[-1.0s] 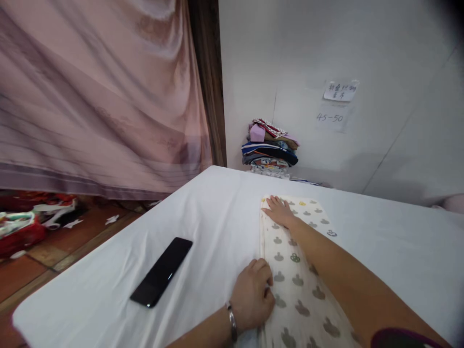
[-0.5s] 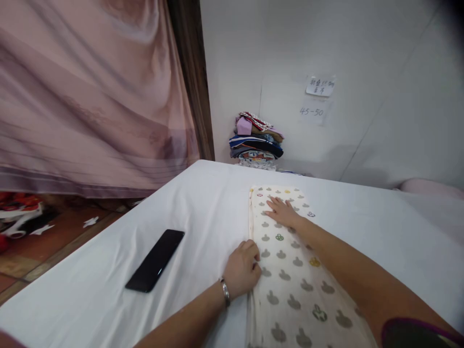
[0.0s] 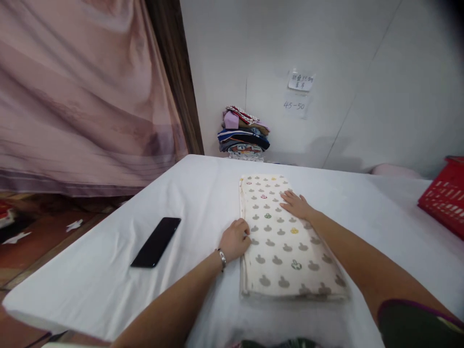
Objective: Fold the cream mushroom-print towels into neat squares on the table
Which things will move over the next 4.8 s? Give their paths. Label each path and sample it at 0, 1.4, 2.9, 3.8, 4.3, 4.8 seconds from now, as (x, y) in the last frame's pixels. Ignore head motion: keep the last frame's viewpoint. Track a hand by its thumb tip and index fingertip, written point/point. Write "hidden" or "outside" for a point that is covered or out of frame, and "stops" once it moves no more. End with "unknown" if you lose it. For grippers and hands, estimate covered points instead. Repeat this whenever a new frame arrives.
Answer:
left hand: (244, 238)/(248, 235) (249, 292)/(258, 281) (240, 302)/(254, 285) (246, 295)/(250, 289) (243, 296)/(247, 291) (238, 303)/(253, 291)
right hand: (282, 203)/(281, 195) (348, 302)/(340, 264) (350, 296)/(331, 270) (349, 296)/(331, 273) (350, 297)/(332, 275) unknown

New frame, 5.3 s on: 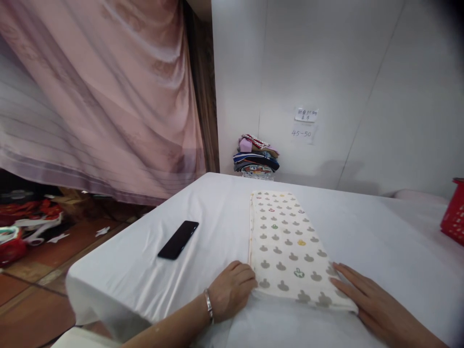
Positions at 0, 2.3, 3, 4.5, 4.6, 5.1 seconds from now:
cream mushroom-print towel: (287, 244) (276, 225) (278, 223) (323, 246) stops
right hand: (358, 303)/(334, 281) (296, 202)/(302, 199) (307, 235)/(314, 218) (334, 211)/(330, 201) (336, 211)/(334, 201) (343, 228)/(363, 228)

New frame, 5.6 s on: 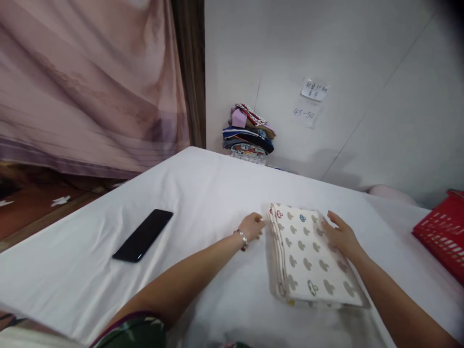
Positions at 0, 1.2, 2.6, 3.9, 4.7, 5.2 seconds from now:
cream mushroom-print towel: (310, 254) (305, 255) (304, 255) (310, 249) (308, 247) (305, 243)
left hand: (267, 222)/(264, 220) (271, 214)/(275, 215) (273, 204)/(270, 203) unknown
right hand: (321, 221)/(326, 213) (273, 211)/(272, 207) (276, 204)/(272, 202) (299, 286)/(288, 266) (293, 288)/(284, 269) (358, 270)/(354, 257)

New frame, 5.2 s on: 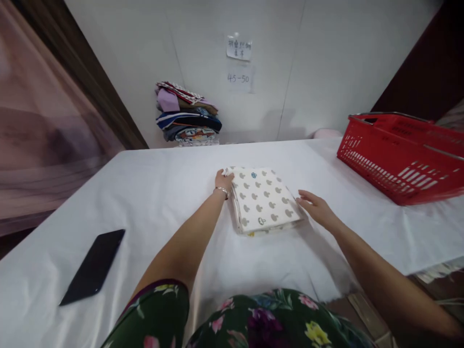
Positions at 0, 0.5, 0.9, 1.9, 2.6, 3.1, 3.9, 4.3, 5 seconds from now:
cream mushroom-print towel: (262, 198) (258, 195) (256, 195) (255, 197) (254, 198) (253, 198) (254, 198) (255, 201) (270, 222)
left hand: (234, 174)/(223, 169) (233, 188)/(229, 179) (237, 218)/(244, 211) (235, 222)/(240, 215) (236, 222)/(229, 210) (227, 225)/(227, 212) (233, 223)/(228, 209) (231, 217)/(226, 209) (227, 190)/(226, 196)
right hand: (298, 200)/(296, 192) (290, 216)/(290, 199) (291, 213)/(284, 197) (290, 216)/(280, 203) (268, 220)/(260, 211) (251, 225)/(247, 217) (240, 229)/(235, 216) (254, 224)/(243, 213) (292, 259)/(271, 252)

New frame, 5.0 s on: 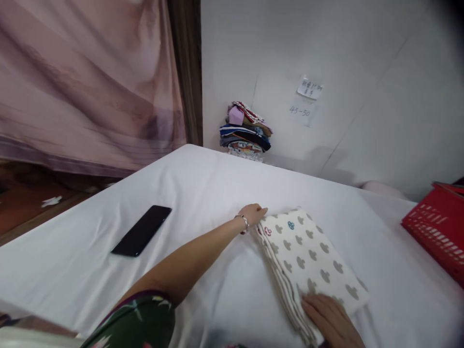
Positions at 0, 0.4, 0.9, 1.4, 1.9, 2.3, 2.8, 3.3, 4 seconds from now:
cream mushroom-print towel: (308, 268) (306, 270) (288, 261) (281, 228) stops
left hand: (267, 210)/(263, 215) (287, 217)/(273, 218) (262, 213)/(254, 221) (249, 211)/(245, 219) (249, 199)/(250, 191) (246, 194)/(250, 192) (247, 194)/(252, 192) (244, 190)/(249, 186) (268, 210)/(262, 195)
right hand: (324, 331)/(303, 306) (363, 293)/(366, 277) (327, 250)/(330, 229) (290, 201)/(289, 192) (268, 206)/(268, 196) (255, 230)/(247, 215) (253, 231)/(246, 216) (252, 231)/(245, 217) (300, 201)/(294, 197)

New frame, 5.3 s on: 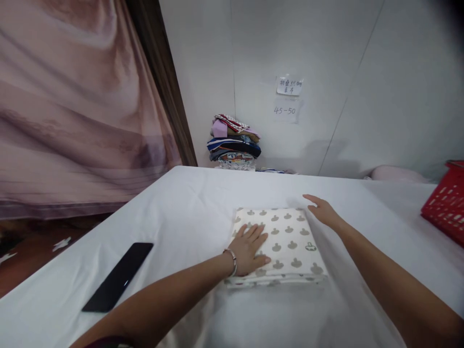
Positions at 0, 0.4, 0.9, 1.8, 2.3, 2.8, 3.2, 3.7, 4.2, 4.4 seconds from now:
cream mushroom-print towel: (276, 245) (276, 245) (276, 245) (275, 253) (273, 255) (272, 260) stops
left hand: (271, 258)/(270, 235) (263, 224)/(257, 208) (262, 223)/(256, 207) (227, 281)/(230, 261) (230, 280)/(229, 269) (229, 278)/(226, 266) (238, 282)/(228, 285) (237, 282)/(232, 262) (230, 284)/(230, 266) (230, 285)/(229, 269)
right hand: (304, 206)/(298, 198) (275, 228)/(277, 212) (279, 230)/(283, 215) (250, 283)/(243, 271) (251, 278)/(245, 274) (244, 281)/(242, 268) (248, 278)/(243, 268) (247, 277)/(242, 260) (249, 279)/(242, 264) (244, 284)/(235, 275)

